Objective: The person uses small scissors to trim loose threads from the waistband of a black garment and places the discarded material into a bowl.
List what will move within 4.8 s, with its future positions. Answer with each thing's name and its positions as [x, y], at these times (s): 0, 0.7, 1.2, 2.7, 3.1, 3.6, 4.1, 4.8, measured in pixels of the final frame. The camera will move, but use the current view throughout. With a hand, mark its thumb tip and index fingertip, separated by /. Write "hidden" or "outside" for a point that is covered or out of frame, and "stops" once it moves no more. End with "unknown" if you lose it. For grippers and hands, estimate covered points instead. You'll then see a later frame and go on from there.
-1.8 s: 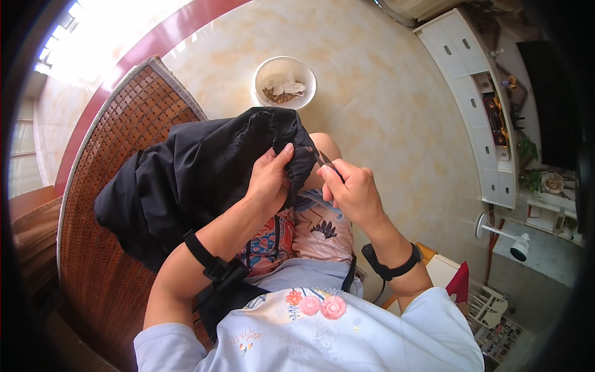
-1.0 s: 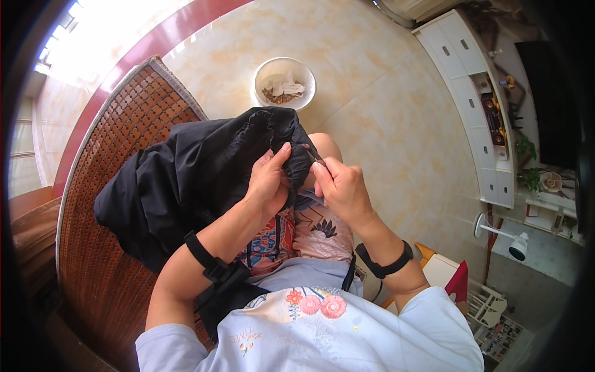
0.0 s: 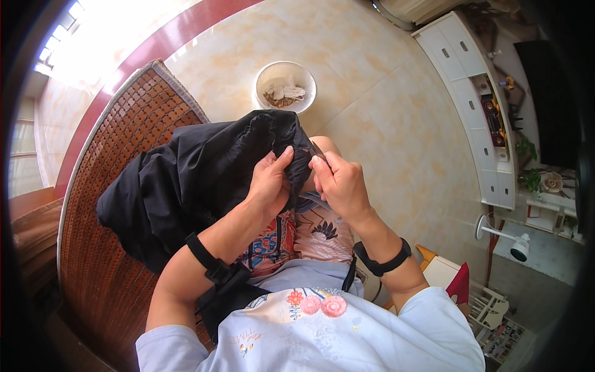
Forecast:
small blue-handled scissors: [318, 153] [341, 164] [336, 145] [344, 133] [335, 147] [323, 164] [318, 161] [335, 121]
left hand: [292, 144]/[298, 150] [293, 146]/[296, 143] [301, 153]/[301, 145] [309, 161]/[311, 160] [298, 147]/[299, 152] [300, 143]/[300, 149] [302, 143]/[302, 149] [305, 109]/[307, 120]
right hand: [315, 157]/[319, 171] [322, 161]/[331, 151] [318, 151]/[319, 153] [323, 137]/[326, 142] [327, 140]/[324, 128] [316, 166]/[315, 159] [311, 163]/[312, 156] [339, 103]/[321, 119]

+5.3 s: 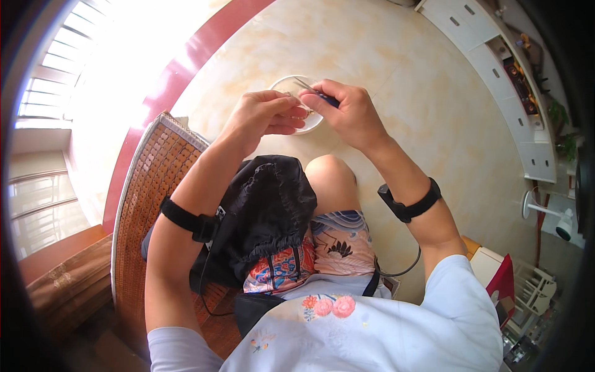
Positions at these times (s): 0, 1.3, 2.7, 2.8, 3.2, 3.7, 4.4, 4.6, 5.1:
black garment: [251, 214] [251, 214] [232, 212] [233, 212] [230, 227] [228, 244] [233, 221] [234, 222] [234, 216]
small blue-handled scissors: [318, 94] [320, 70] [320, 109] [322, 109] [342, 147] [347, 138] [335, 108] [337, 112] [358, 149]
white bowl-shaped waste bin: [296, 104] [296, 104] [296, 104] [296, 104] [296, 104] [296, 104] [296, 104] [296, 104] [322, 154]
left hand: [292, 94]/[296, 102] [291, 85]/[281, 77] [273, 231]/[276, 220] [272, 232]/[275, 222] [265, 259]/[265, 250] [265, 277]/[263, 268] [268, 250]/[271, 239] [267, 250]/[269, 239] [266, 245]/[267, 236]
right hand: [307, 100]/[310, 96] [310, 77]/[317, 77] [315, 102]/[319, 119] [317, 103]/[320, 113] [338, 147]/[342, 139] [338, 136]/[342, 134] [322, 106]/[326, 107] [326, 106]/[336, 100] [354, 147]/[355, 135]

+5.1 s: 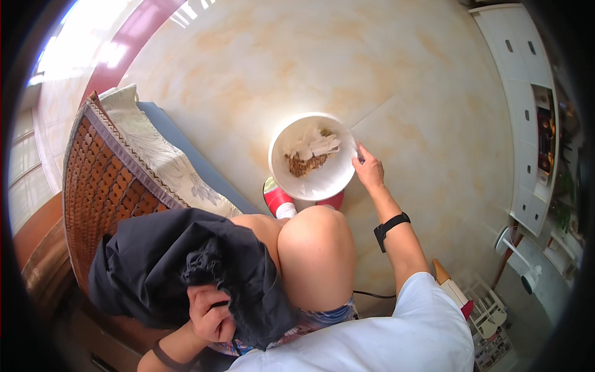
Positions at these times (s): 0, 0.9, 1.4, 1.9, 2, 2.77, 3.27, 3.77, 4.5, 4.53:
black garment: [186, 266] [157, 280] [164, 271] [159, 260] [158, 259] [153, 246] [152, 250] [177, 251] [185, 259] [185, 258]
small blue-handled scissors: [360, 156] [354, 309] hidden hidden hidden [465, 183] [435, 206] [391, 233] [342, 241] [341, 238]
white bowl-shaped waste bin: [313, 156] [320, 138] stops
left hand: [227, 311]/[228, 307] [243, 297]/[253, 295] [204, 302]/[238, 282] [211, 272]/[239, 257] [210, 268]/[237, 255] [315, 246]/[315, 236] [325, 238]/[324, 219] [293, 245]/[296, 212] [276, 260]/[292, 254] [276, 259]/[292, 253]
right hand: [355, 154]/[360, 137] [331, 317]/[327, 298] [224, 231]/[260, 207] [92, 131]/[126, 87] [69, 157]/[95, 104] [447, 166]/[438, 155] [475, 173]/[467, 158] [370, 229]/[365, 222] [313, 246]/[317, 246] [312, 243]/[315, 243]

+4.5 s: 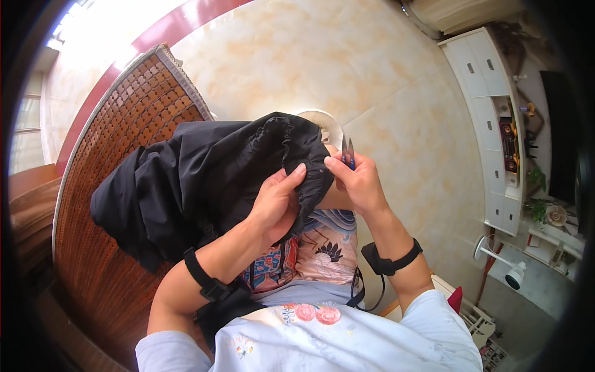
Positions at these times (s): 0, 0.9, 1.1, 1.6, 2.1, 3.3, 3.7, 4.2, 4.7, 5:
black garment: [209, 182] [196, 186] stops
small blue-handled scissors: [349, 154] [431, 146] [462, 142] [399, 128] [299, 101] [442, 140] [207, 273] [210, 322] [156, 267] [152, 272]
left hand: [304, 162]/[314, 163] [314, 211]/[302, 162] [382, 290]/[394, 241] [368, 276]/[367, 242] [419, 254]/[408, 236] [201, 41]/[221, 70] [72, 63]/[73, 61] [238, 70]/[237, 60] [244, 110]/[240, 108] [252, 112]/[249, 106]
right hand: [328, 158]/[328, 164] [439, 121]/[415, 114] [483, 116]/[462, 100] [408, 120]/[395, 115] [318, 115]/[318, 107] [382, 114]/[385, 107] [180, 307]/[181, 276] [171, 324]/[161, 297] [140, 300]/[158, 284] [155, 301]/[178, 293]

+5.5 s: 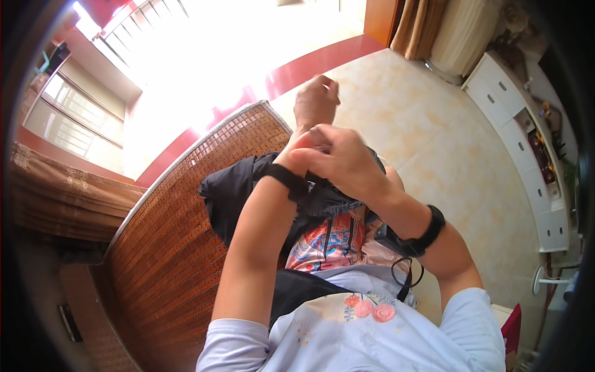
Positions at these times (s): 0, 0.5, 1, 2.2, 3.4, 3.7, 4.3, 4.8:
black garment: [279, 191] [279, 191] [279, 191] [300, 162] [300, 170] [298, 170] [303, 165] [302, 166]
small blue-handled scissors: [322, 146] [346, 182] [374, 184] [383, 161] [378, 173] [377, 170] [382, 160] [390, 156]
left hand: [331, 82]/[331, 86] [316, 65]/[322, 64] [280, 117]/[288, 116] [350, 160]/[357, 161] [358, 165]/[364, 166] [358, 166]/[363, 166] [365, 168]/[363, 165] [361, 163]/[362, 161]
right hand: [294, 159]/[304, 162] [317, 196]/[330, 189] [351, 194]/[351, 195] [367, 165]/[371, 168] [377, 177]/[377, 188] [375, 172]/[375, 182] [370, 162]/[377, 170] [386, 154]/[382, 162]

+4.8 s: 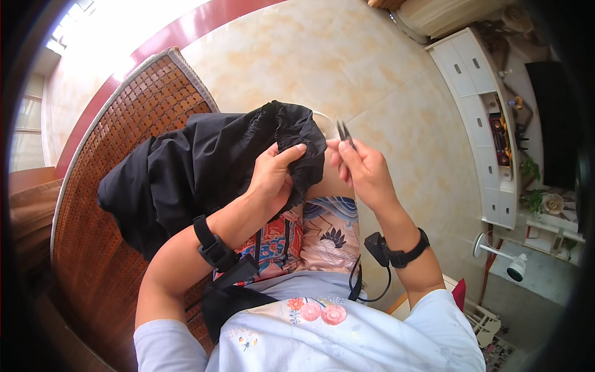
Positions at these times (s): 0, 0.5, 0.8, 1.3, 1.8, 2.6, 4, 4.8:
small blue-handled scissors: [347, 139] [346, 144] [343, 141] [329, 157] [328, 155] [346, 142] [336, 155] [349, 135]
left hand: [302, 145]/[303, 140] [298, 140]/[305, 137] [294, 131]/[297, 138] [301, 134]/[304, 137] [300, 134]/[303, 139] [309, 149]/[313, 147] [302, 138]/[304, 142] [306, 142]/[308, 137]
right hand: [342, 138]/[333, 145] [337, 149]/[326, 157] [337, 145]/[326, 150] [326, 164]/[321, 177] [325, 163]/[328, 178] [323, 147]/[328, 153] [329, 162]/[324, 174] [329, 135]/[326, 148]

